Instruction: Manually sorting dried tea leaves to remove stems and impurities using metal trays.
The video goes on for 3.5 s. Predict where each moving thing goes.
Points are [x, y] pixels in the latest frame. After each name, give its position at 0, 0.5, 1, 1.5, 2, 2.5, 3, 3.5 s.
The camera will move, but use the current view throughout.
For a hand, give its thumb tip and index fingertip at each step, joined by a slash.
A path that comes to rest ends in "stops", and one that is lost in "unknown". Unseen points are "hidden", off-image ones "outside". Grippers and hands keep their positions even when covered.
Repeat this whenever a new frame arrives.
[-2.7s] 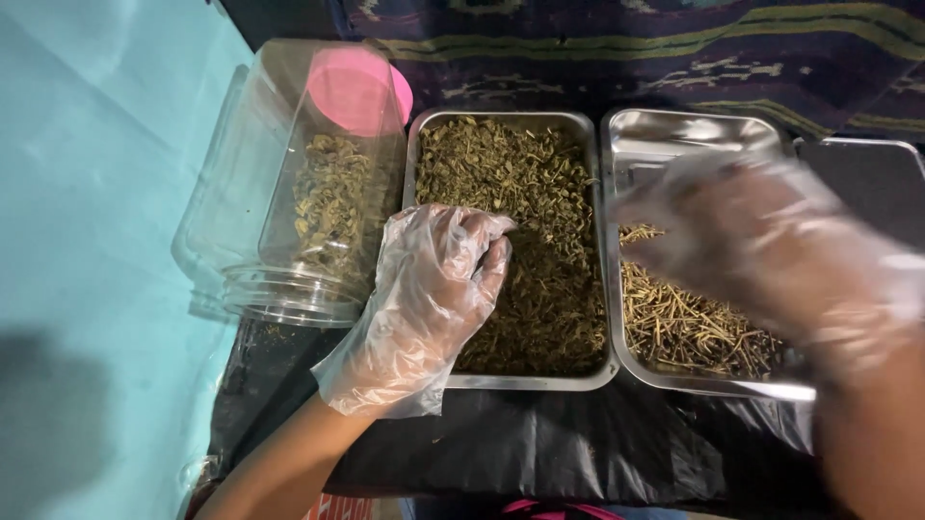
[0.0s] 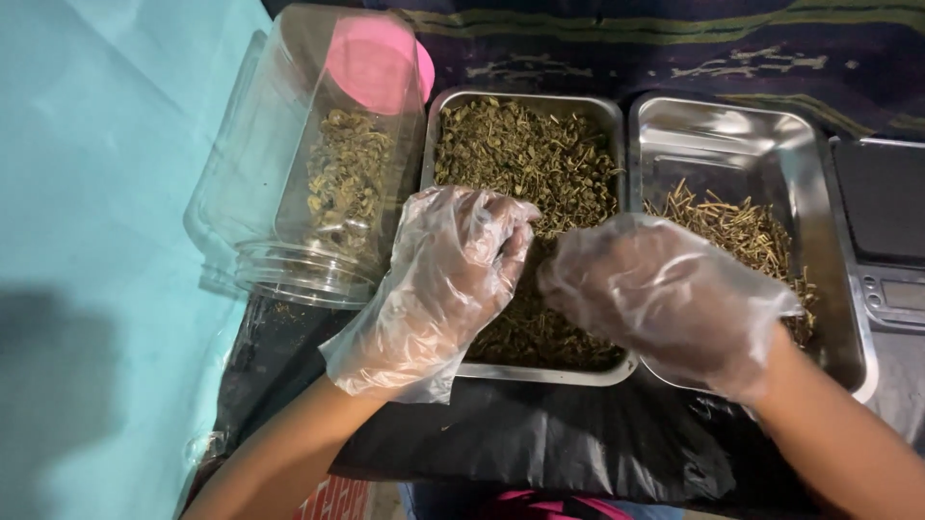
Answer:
left hand: [513, 220]/[522, 207] [463, 199]/[483, 216] [512, 225]/[516, 209] [458, 206]/[476, 205] [473, 213]/[515, 215] [555, 245]/[544, 236] [528, 228]/[526, 232] [534, 239]/[537, 229]
right hand: [766, 252]/[614, 268] [721, 242]/[722, 199] [814, 137]/[625, 195] [654, 277]/[572, 246] [702, 234]/[609, 222] [709, 167]/[579, 216] [761, 382]/[605, 257] [624, 223]/[584, 232]

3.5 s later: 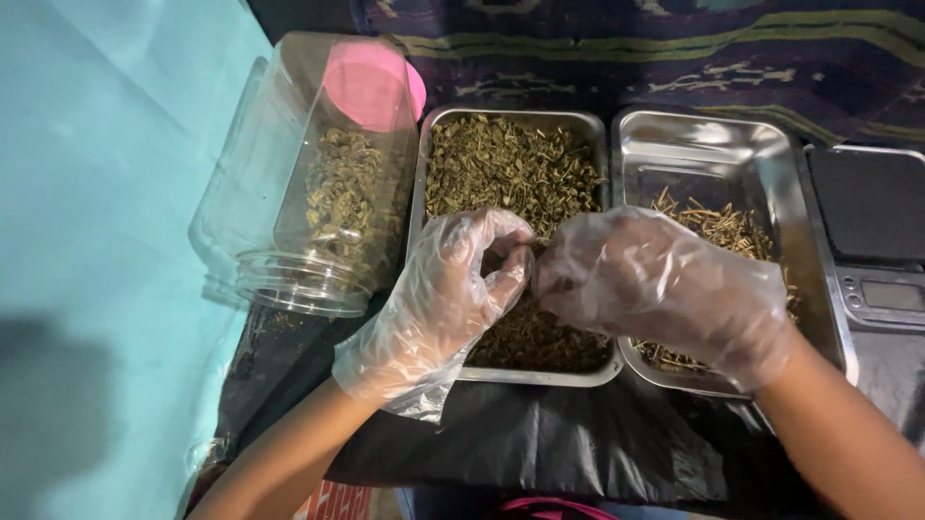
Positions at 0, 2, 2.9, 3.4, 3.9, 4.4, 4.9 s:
small bunch of dried tea leaves: [491, 261] [407, 346] hidden hidden hidden hidden hidden
left hand: [523, 248]/[525, 240] [455, 328]/[456, 311] [331, 268]/[354, 238] [252, 242]/[300, 216] [262, 425]/[394, 374] [567, 137]/[579, 129] [540, 227]/[545, 204]
right hand: [610, 232]/[571, 241] [604, 233]/[544, 266] [699, 220]/[599, 244] [794, 159]/[608, 224] [749, 158]/[571, 279] [599, 221]/[543, 224] [623, 180]/[573, 167]

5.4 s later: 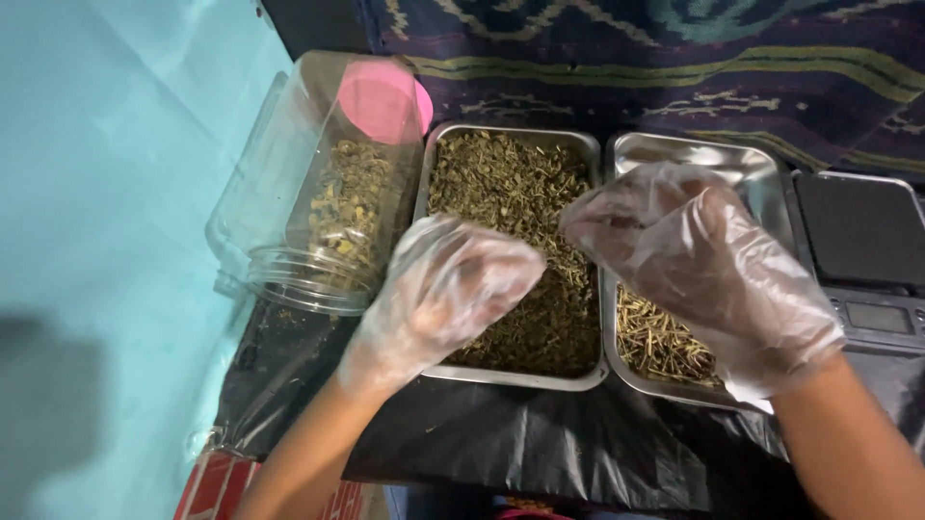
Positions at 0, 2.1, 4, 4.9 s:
left hand: [527, 272]/[524, 253] [501, 210]/[523, 204] [510, 236]/[525, 216] [484, 231]/[516, 215]
right hand: [665, 191]/[573, 210] [619, 166]/[553, 187] [574, 230]/[598, 206] [729, 295]/[563, 251]

